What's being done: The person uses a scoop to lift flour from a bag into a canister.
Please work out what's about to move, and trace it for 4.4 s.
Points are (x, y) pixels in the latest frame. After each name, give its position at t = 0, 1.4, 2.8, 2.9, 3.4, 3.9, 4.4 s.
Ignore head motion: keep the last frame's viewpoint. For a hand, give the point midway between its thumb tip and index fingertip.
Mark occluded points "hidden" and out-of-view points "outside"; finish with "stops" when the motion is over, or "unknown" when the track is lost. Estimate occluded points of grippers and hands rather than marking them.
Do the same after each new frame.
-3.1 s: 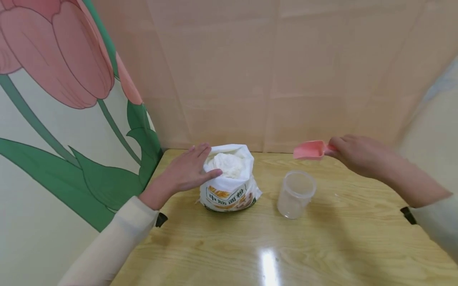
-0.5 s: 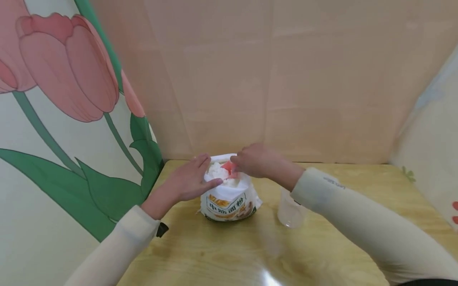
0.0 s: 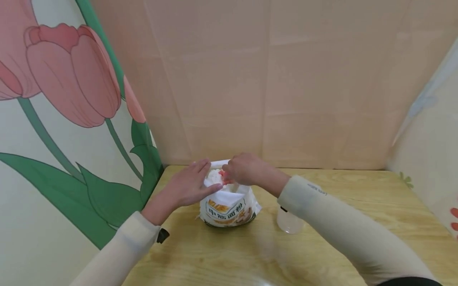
pink plastic scoop: (225, 176) (230, 176) (268, 168) (272, 167) (288, 174) (300, 183) (310, 194)
right hand: (237, 178) (253, 176) (292, 173) (296, 174) (313, 181) (326, 191) (336, 202)

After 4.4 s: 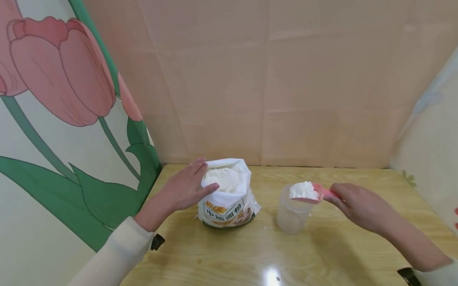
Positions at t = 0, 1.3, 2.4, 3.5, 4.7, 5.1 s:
pink plastic scoop: (311, 193) (315, 194) (310, 193) (280, 172) (240, 177) (233, 179)
right hand: (338, 201) (340, 199) (331, 192) (304, 171) (257, 172) (249, 175)

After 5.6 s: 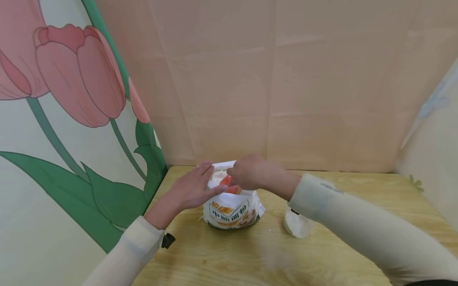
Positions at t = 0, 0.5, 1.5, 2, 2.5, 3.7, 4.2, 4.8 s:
pink plastic scoop: (230, 184) (228, 183) (233, 180) (236, 179) (241, 175) (279, 174) (302, 185) (321, 199)
right hand: (242, 183) (242, 185) (254, 182) (259, 184) (263, 180) (304, 185) (329, 197) (345, 209)

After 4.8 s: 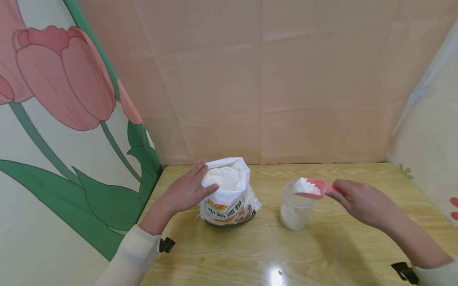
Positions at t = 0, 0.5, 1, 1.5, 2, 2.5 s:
pink plastic scoop: (315, 189) (313, 190) (311, 189) (308, 179) (302, 171) (274, 159)
right hand: (339, 197) (337, 194) (330, 187) (326, 178) (322, 170) (297, 159)

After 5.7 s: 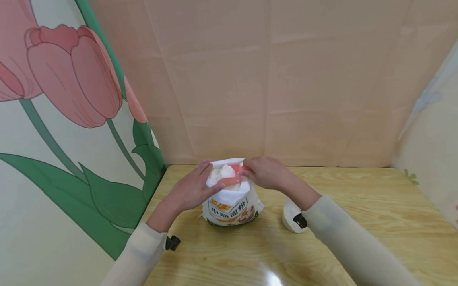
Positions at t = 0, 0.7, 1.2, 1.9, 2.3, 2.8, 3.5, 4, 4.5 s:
pink plastic scoop: (233, 175) (235, 171) (240, 170) (261, 169) (272, 170) (288, 172) (309, 185) (314, 193) (311, 194)
right hand: (253, 175) (256, 175) (263, 176) (284, 176) (296, 177) (311, 181) (333, 193) (338, 200) (335, 197)

